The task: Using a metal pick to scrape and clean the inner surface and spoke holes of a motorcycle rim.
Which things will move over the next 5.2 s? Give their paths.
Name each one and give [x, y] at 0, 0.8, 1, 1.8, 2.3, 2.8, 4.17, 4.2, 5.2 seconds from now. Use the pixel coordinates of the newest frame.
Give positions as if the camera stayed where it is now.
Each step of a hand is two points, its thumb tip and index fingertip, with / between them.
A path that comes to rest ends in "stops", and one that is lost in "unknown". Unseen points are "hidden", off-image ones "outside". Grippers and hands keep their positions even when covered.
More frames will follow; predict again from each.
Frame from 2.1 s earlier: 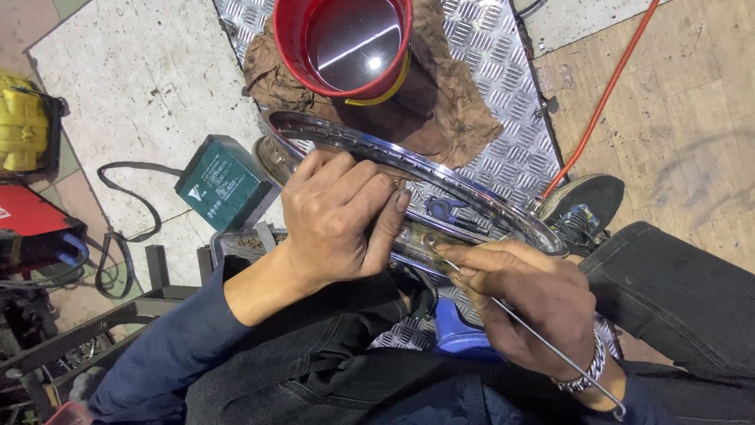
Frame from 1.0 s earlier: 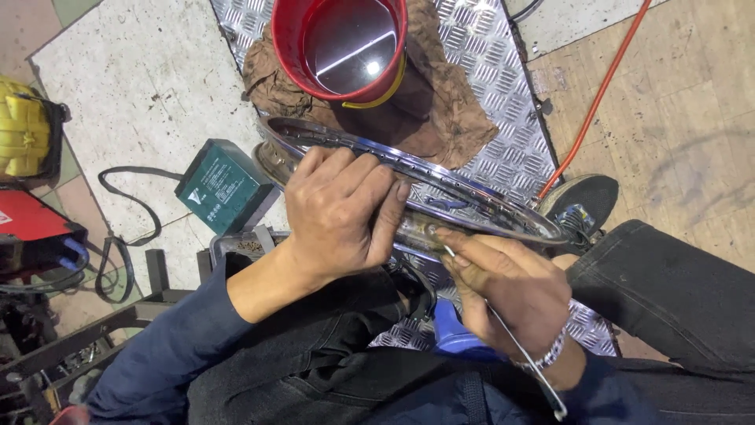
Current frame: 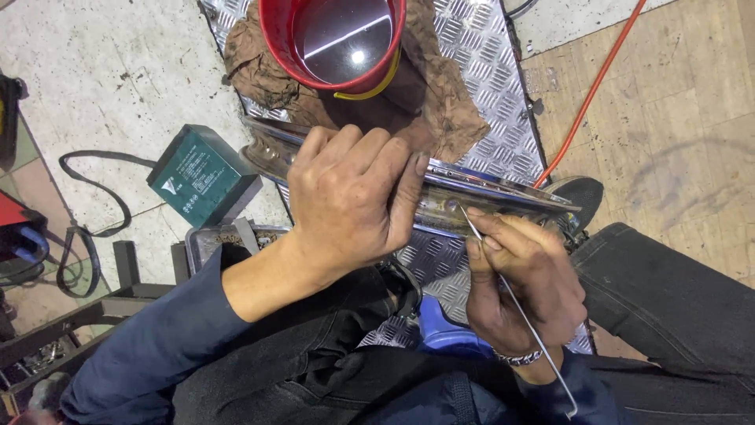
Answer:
chrome motorcycle rim: [419, 189] [419, 195] [425, 201] [424, 203] [424, 217] [429, 229] [423, 222] [424, 220] [394, 218]
thin hooked metal pick: [519, 309] [537, 312] [546, 312] [579, 303] [631, 292] [646, 267] [658, 282] [657, 283] [519, 353]
left hand: [419, 152]/[395, 171] [422, 156]/[398, 178] [428, 159]/[401, 178] [327, 135]/[313, 174] [283, 168]/[326, 159] [268, 192]/[318, 173] [379, 295]/[375, 204] [377, 293]/[373, 200] [430, 224]/[397, 218]
right hand: [473, 239]/[481, 250] [475, 235]/[495, 256] [481, 230]/[493, 250] [510, 229]/[530, 252] [561, 259]/[587, 261] [618, 261]/[632, 256] [607, 270]/[622, 268] [604, 274]/[619, 271] [469, 286]/[475, 290]

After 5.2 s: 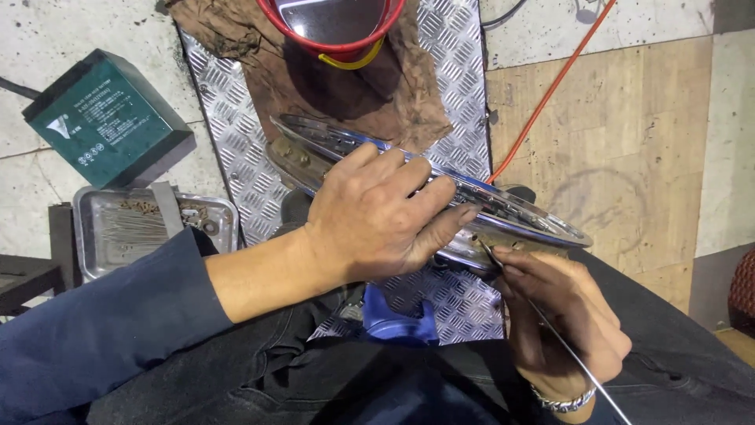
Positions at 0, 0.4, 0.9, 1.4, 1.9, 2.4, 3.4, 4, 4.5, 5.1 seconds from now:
chrome motorcycle rim: [431, 198] [428, 198] [427, 196] [423, 196] [424, 193] [422, 194] [419, 199] [425, 208] [438, 210] [470, 221]
thin hooked metal pick: [557, 338] [542, 335] [590, 332] [585, 335] [580, 330] [562, 337] [594, 335] [616, 339] [606, 344] [616, 352]
left hand: [476, 207]/[430, 199] [471, 212]/[425, 206] [474, 205]/[426, 199] [474, 215]/[429, 201] [472, 205]/[422, 197] [472, 210]/[422, 199] [470, 215]/[426, 204] [476, 229]/[431, 222] [469, 225]/[427, 221] [470, 227]/[431, 225]
right hand: [503, 274]/[507, 277] [503, 267]/[492, 274] [520, 274]/[512, 268] [506, 273]/[500, 268] [508, 269]/[508, 269] [500, 272]/[500, 272] [509, 276]/[510, 269] [511, 283]/[516, 283] [505, 287]/[508, 286] [515, 297]/[518, 287]

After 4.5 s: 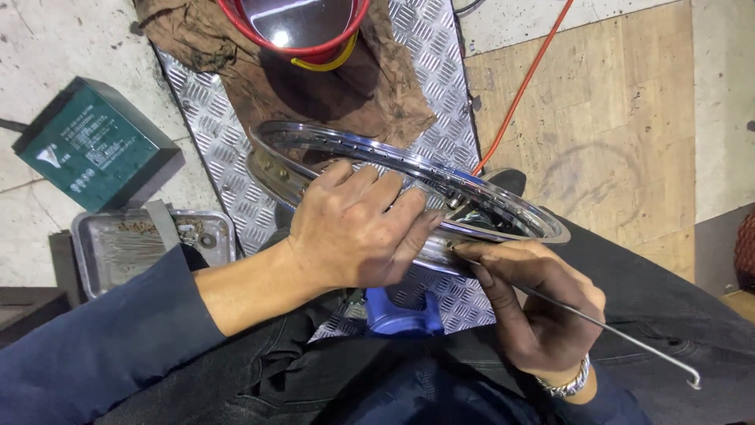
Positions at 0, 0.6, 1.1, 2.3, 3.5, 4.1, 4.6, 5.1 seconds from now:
chrome motorcycle rim: [409, 198] [442, 206] [442, 206] [432, 204] stops
thin hooked metal pick: [578, 313] [590, 319] [581, 325] [562, 333] [574, 320] [562, 328] [572, 323] [568, 324]

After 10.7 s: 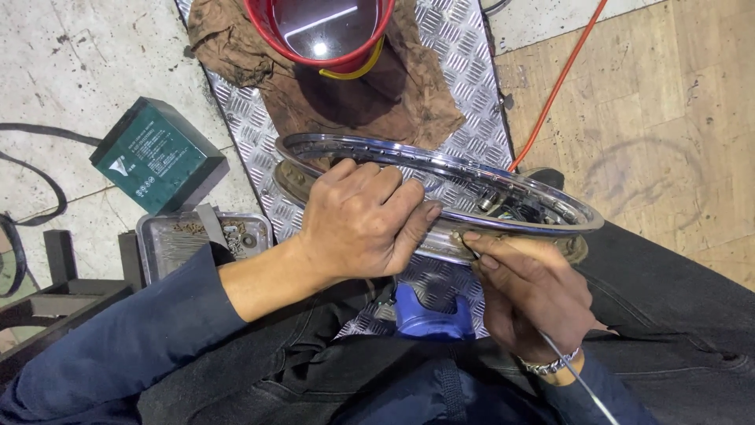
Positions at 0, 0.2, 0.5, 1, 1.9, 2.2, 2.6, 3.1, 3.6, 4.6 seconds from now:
chrome motorcycle rim: [439, 201] [437, 200] [437, 200] [436, 202] [438, 203] [438, 204] [437, 202] [454, 208] [408, 201] [417, 202]
thin hooked metal pick: [543, 334] [539, 333] [542, 331] [568, 327] [583, 312] [574, 327] [584, 312] [625, 303] [561, 289] [546, 336]
left hand: [436, 202]/[401, 208] [434, 199]/[399, 205] [436, 199]/[402, 201] [435, 199]/[399, 205] [436, 205]/[402, 208] [437, 206]/[404, 209] [435, 205]/[400, 208] [379, 177]/[356, 211] [400, 193]/[375, 219] [415, 204]/[380, 222]
right hand: [480, 261]/[476, 262] [484, 266]/[476, 254] [478, 257]/[475, 257] [482, 259]/[483, 257] [482, 263]/[486, 262] [483, 264]/[482, 262] [481, 264]/[485, 263] [518, 263]/[534, 259] [464, 256]/[464, 251] [457, 272]/[455, 280]

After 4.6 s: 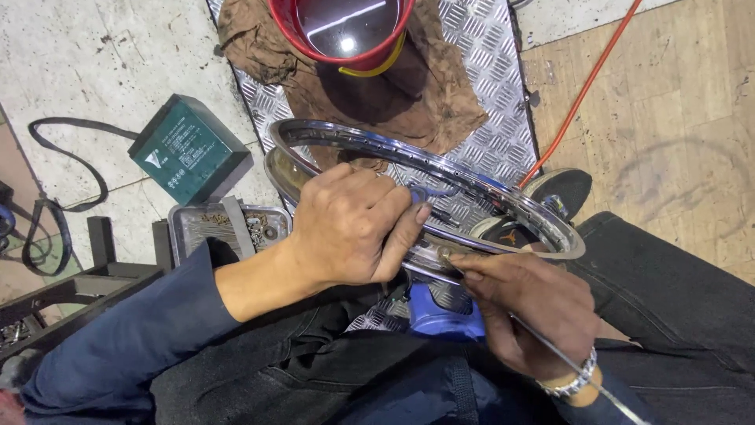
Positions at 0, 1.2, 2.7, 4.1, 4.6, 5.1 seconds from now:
thin hooked metal pick: [549, 345] [570, 333] [585, 323] [578, 327] [572, 332] [571, 331]
right hand: [461, 275]/[459, 283] [473, 275]/[463, 273] [478, 273]/[471, 273] [473, 272]/[464, 270] [472, 269]/[465, 264] [475, 267]/[455, 262]

